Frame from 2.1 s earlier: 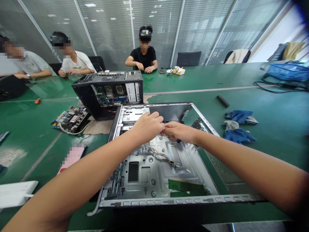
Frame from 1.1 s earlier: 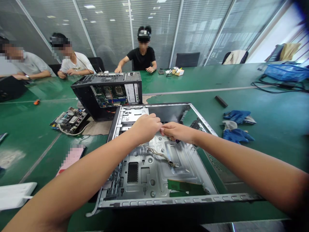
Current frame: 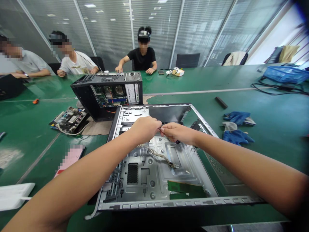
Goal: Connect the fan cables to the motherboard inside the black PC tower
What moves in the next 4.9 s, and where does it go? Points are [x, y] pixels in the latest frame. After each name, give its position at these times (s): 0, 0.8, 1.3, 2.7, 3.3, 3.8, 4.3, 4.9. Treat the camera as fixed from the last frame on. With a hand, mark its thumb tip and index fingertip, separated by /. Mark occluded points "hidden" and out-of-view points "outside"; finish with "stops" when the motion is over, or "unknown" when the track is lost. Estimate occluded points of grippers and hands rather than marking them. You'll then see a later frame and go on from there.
left hand: [158, 128]/[155, 130] [156, 127]/[155, 129] [160, 130]/[157, 131] [155, 130]/[155, 132] [156, 130]/[154, 131] [154, 129]/[154, 130] [152, 130]/[154, 132] [151, 132]/[153, 133]
right hand: [159, 129]/[163, 136] [160, 130]/[163, 135] [161, 132]/[163, 137] [158, 132]/[163, 138] [159, 133]/[162, 137] [158, 132]/[161, 135] [160, 134]/[162, 135] [159, 137]/[160, 137]

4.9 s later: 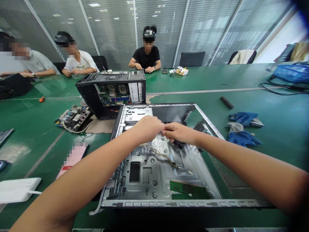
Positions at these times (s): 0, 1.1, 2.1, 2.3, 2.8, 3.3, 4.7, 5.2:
right hand: [162, 136]/[164, 137] [160, 136]/[165, 143] stops

